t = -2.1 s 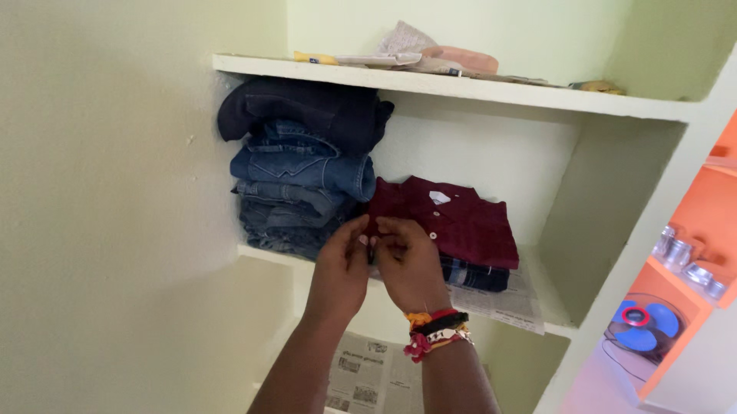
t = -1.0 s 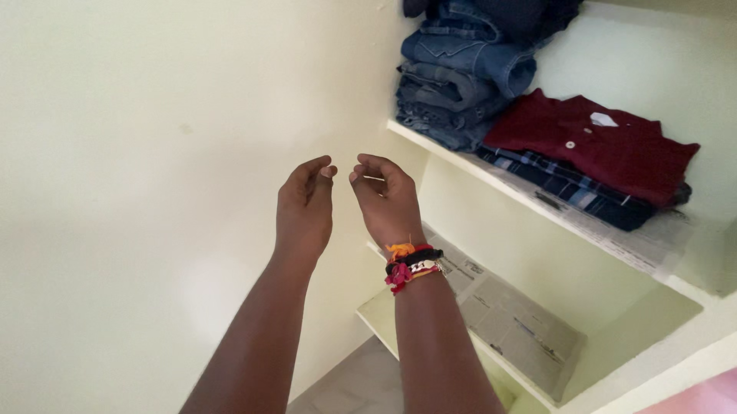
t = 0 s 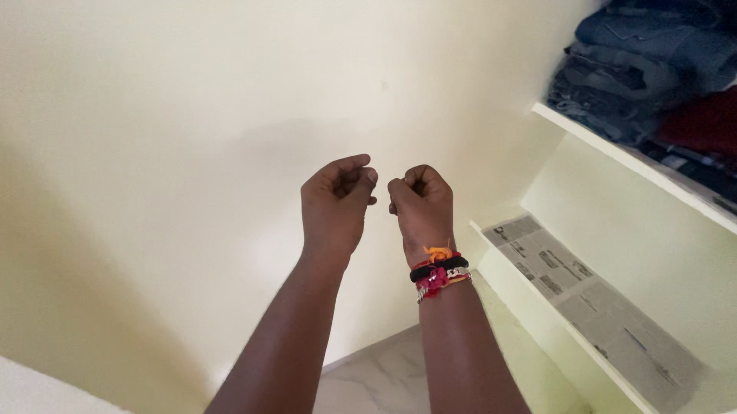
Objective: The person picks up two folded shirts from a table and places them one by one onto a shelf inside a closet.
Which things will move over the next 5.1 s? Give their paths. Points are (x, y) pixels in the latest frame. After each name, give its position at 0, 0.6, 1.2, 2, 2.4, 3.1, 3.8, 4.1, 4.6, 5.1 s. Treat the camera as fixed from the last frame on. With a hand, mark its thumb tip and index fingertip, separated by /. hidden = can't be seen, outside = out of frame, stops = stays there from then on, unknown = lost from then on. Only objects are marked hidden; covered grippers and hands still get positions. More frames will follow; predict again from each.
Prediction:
left hand: (372, 172)/(370, 161) (330, 194)/(329, 189) (296, 242)/(293, 235) (101, 349)/(128, 330) outside outside outside outside unknown
right hand: (393, 186)/(405, 189) (355, 192)/(373, 197) (340, 230)/(335, 215) (169, 319)/(155, 302) outside outside outside outside unknown

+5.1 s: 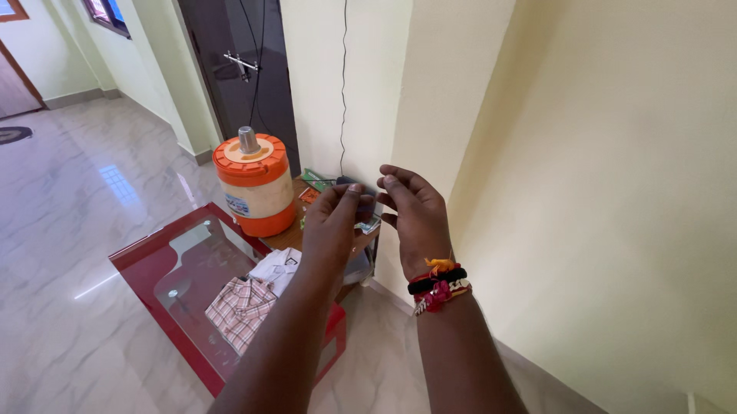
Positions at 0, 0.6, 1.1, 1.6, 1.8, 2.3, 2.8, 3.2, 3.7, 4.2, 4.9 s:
left hand: (356, 185)/(364, 189) (281, 193)/(293, 191) (257, 171)/(276, 172) (264, 159)/(277, 161) (263, 154)/(270, 152) (194, 138)/(205, 140) (187, 152)/(194, 142) (217, 154)/(225, 148) (249, 154)/(258, 151) (254, 155)/(261, 147) (245, 176)/(254, 177)
right hand: (389, 180)/(380, 171) (307, 184)/(300, 177) (287, 163)/(280, 155) (289, 151)/(285, 144) (279, 150)/(277, 144) (202, 138)/(209, 142) (192, 140)/(198, 139) (229, 146)/(235, 144) (260, 147)/(264, 145) (261, 152)/(268, 149) (258, 181)/(264, 179)

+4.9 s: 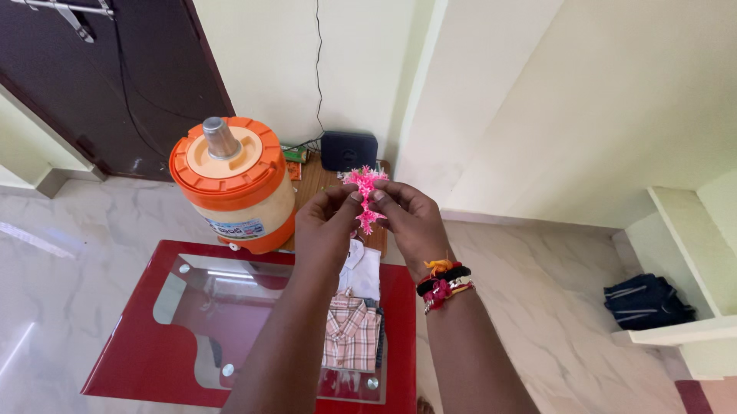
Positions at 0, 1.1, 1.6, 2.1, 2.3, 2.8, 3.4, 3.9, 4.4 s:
folded pale lavender collared shirt: (358, 273) (358, 273) (358, 273) (358, 273) (358, 273) (358, 273) (359, 275) (360, 263) (349, 221)
left hand: (355, 196)/(356, 190) (334, 222)/(358, 226) (335, 238)/(354, 246) (331, 256)/(350, 266) (330, 263)/(349, 272) (333, 269)/(350, 280) (343, 279)/(336, 294) (350, 274)/(351, 279) (337, 229)/(349, 229)
right hand: (380, 195)/(373, 186) (388, 213)/(375, 220) (374, 245)/(371, 242) (368, 269)/(369, 263) (368, 273)/(367, 269) (364, 284)/(366, 276) (365, 300)/(365, 288) (367, 279)/(366, 269) (365, 232)/(366, 222)

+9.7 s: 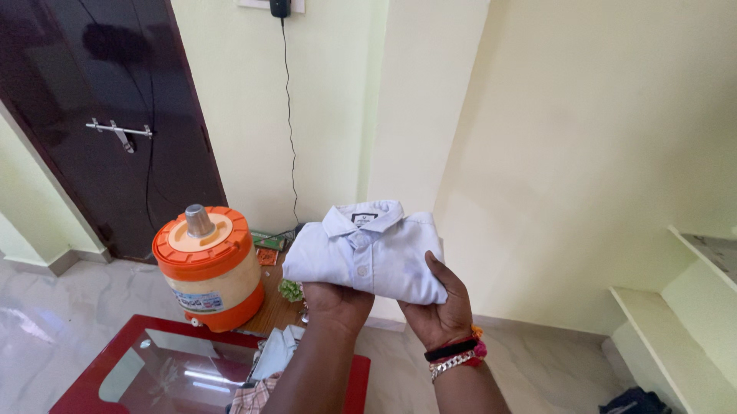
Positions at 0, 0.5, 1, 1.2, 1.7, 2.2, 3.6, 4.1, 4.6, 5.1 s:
folded pale lavender collared shirt: (364, 254) (399, 244) (453, 227) (472, 225) (497, 231) (520, 233) (517, 175) (543, 175) (575, 168) (591, 162)
left hand: (309, 237)/(344, 215) (349, 228)/(379, 207) (409, 214)/(435, 193) (427, 213)/(453, 190) (457, 216)/(482, 194) (476, 216)/(504, 195) (483, 154)/(504, 141) (510, 154)/(531, 143) (547, 150)/(566, 138) (563, 144)/(583, 133)
right hand: (428, 254)/(414, 237) (465, 237)/(442, 221) (507, 231)/(488, 212) (523, 228)/(502, 209) (548, 235)/(526, 216) (574, 239)/(551, 219) (565, 188)/(548, 175) (590, 185)/(572, 174) (615, 180)/(603, 168) (629, 173)/(616, 161)

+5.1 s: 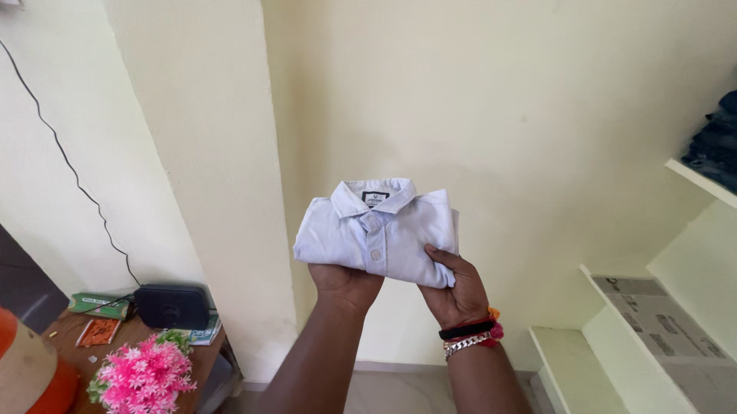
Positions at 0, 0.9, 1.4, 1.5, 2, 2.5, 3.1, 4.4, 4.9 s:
folded pale lavender collared shirt: (375, 233) (410, 225) (436, 214) (445, 208) (484, 193) (497, 202) (527, 217) (622, 200) (613, 186)
left hand: (319, 211)/(352, 192) (357, 206)/(386, 186) (387, 192)/(416, 173) (398, 186)/(425, 168) (438, 165)/(467, 150) (455, 169)/(483, 158) (487, 182)/(518, 175) (577, 168)/(609, 160) (569, 154)/(607, 149)
right hand: (430, 248)/(426, 224) (464, 238)/(455, 215) (486, 225)/(475, 213) (495, 220)/(484, 207) (544, 206)/(527, 193) (535, 232)/(538, 211) (566, 248)/(575, 231) (673, 227)/(670, 211) (681, 207)/(668, 198)

